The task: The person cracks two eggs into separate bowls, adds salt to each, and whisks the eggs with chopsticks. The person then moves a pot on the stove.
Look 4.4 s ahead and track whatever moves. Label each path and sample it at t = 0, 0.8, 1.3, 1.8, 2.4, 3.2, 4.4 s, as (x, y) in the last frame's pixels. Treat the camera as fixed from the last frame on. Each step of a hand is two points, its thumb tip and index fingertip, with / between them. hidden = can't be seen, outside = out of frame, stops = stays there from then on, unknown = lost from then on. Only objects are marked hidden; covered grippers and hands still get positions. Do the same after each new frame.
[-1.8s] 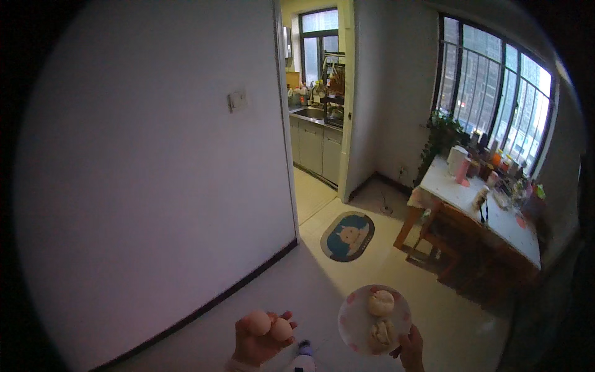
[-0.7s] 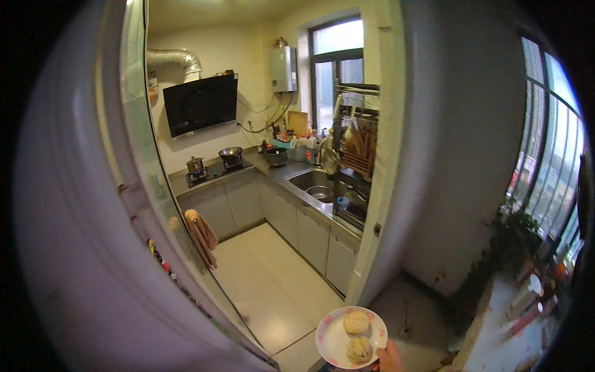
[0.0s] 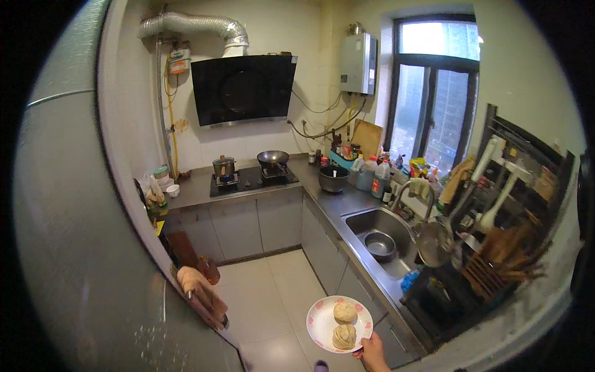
pink-patterned plate with steamed buns: (339, 325) (300, 206) (300, 186) (306, 178) (305, 172) (298, 146) (195, 192)
left hand: outside (246, 251)/(256, 252) (244, 201)/(248, 204) (250, 176)/(256, 177) (258, 170)/(263, 173) (247, 176)/(252, 177) (190, 218)/(193, 223)
right hand: (360, 340)/(359, 334) (314, 221)/(313, 221) (309, 201)/(310, 200) (312, 191)/(314, 189) (309, 184)/(312, 185) (312, 158)/(315, 159) (203, 198)/(204, 198)

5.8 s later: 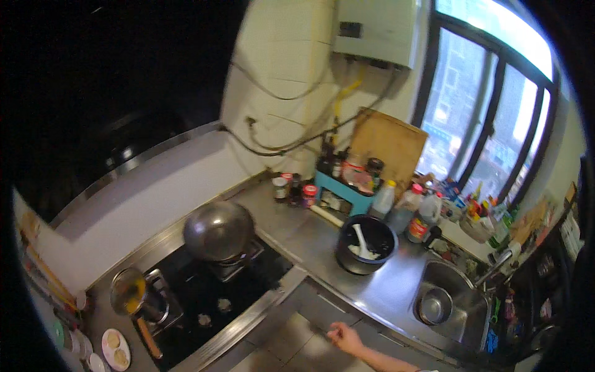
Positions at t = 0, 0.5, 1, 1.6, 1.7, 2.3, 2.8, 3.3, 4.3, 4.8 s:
black rice pot with white paddle: (365, 245) (366, 243) (345, 231) (289, 206) (288, 207) (320, 198) stops
small red-rimmed bowl: hidden hidden hidden hidden hidden (551, 303) (551, 303) (551, 303) (529, 314) (408, 289)
left hand: outside (328, 357)/(335, 368) (301, 302)/(307, 313) (283, 287)/(290, 298) (283, 286)/(291, 296) (358, 261)/(357, 273) (431, 278)/(426, 288) (449, 280)/(443, 291) (444, 276)/(437, 288) (389, 282)/(392, 291)
right hand: (328, 334)/(333, 326) (381, 259)/(384, 268) (364, 255)/(363, 256) (304, 230)/(304, 233) (302, 230)/(303, 235) (348, 244)/(346, 246) (493, 271)/(491, 264) (520, 284)/(519, 278) (519, 324)/(518, 326) (407, 307)/(404, 304)

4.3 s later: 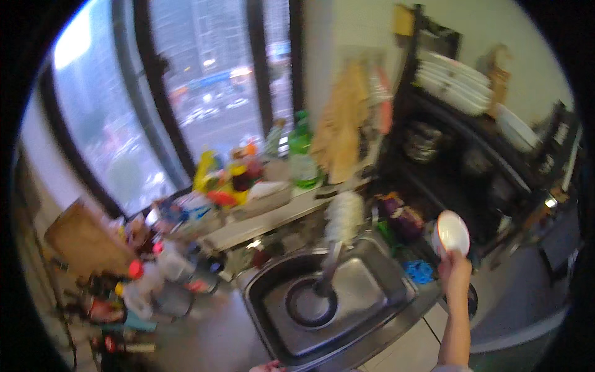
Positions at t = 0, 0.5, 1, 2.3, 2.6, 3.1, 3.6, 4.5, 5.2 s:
small red-rimmed bowl: (451, 235) (252, 357) (233, 362) hidden hidden hidden hidden hidden (200, 348)
white bowl with thin dark rim: (477, 162) (477, 162) (477, 162) (477, 162) (477, 162) (475, 168) (475, 170) (478, 166) (373, 331)
left hand: outside outside outside outside outside (258, 361)/(269, 368) (263, 355)/(274, 362) (251, 371)/outside outside
right hand: (445, 258)/(445, 260) (274, 371)/(269, 367) (255, 370)/(250, 368) (314, 299)/(312, 296) (462, 176)/(470, 167) (486, 163)/(493, 160) (487, 165)/(495, 162) (480, 175)/(484, 172) (383, 342)/(385, 344)

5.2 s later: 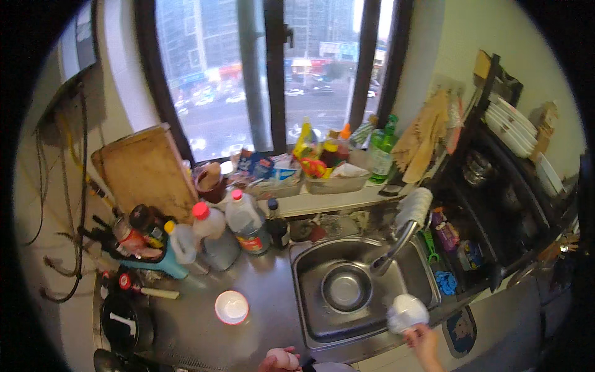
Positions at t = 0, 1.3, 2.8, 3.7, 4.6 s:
brown egg: (277, 357) (242, 365) (270, 333) (289, 326) (282, 324)
brown egg: (290, 362) hidden (215, 337) stops
white bowl with thin dark rim: (407, 314) (261, 290) stops
left hand: (271, 356)/(278, 368) (246, 369)/(246, 356) (225, 344)/(212, 330) (229, 353)/(206, 335) (216, 350)/(188, 336)
right hand: (407, 331)/(409, 334) outside/(236, 349) (271, 337)/(268, 327) (292, 335)/(286, 319) (287, 332)/(280, 319)

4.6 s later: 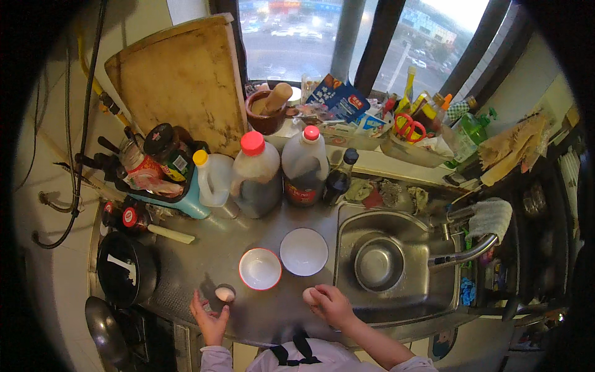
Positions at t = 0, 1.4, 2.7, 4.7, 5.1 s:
brown egg: (311, 296) (304, 245) (299, 241) (312, 236) (313, 235)
left hand: (226, 310)/(196, 290) (303, 258)/(298, 230) (294, 248)/(299, 227) (309, 239)/(311, 233) (303, 237)/(311, 231)
right hand: (314, 305)/(312, 291) (311, 258)/(306, 233) (318, 249)/(304, 228) (318, 250)/(320, 244) (318, 251)/(319, 245)

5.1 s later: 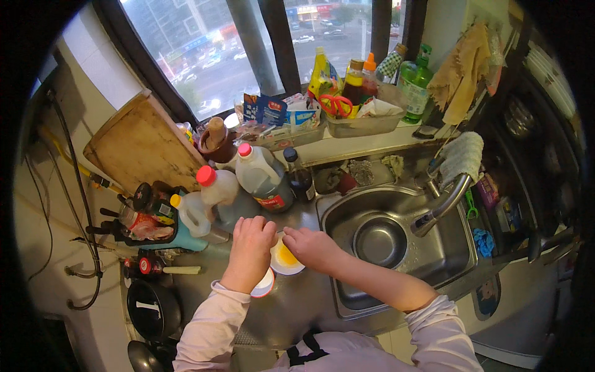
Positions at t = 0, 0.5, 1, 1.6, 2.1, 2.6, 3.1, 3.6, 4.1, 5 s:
brown egg: (280, 235) (279, 235) (278, 236) (278, 236) (278, 236) (278, 236) (278, 236) (278, 237) (284, 250) (286, 253)
left hand: (268, 239)/(272, 231) (272, 238)/(272, 233) (272, 239)/(271, 233) (268, 239)/(271, 233) (267, 240)/(271, 234) (266, 240)/(271, 232) (265, 241)/(272, 233) (266, 240)/(271, 232) (268, 254)/(271, 243) (276, 263)/(273, 248)

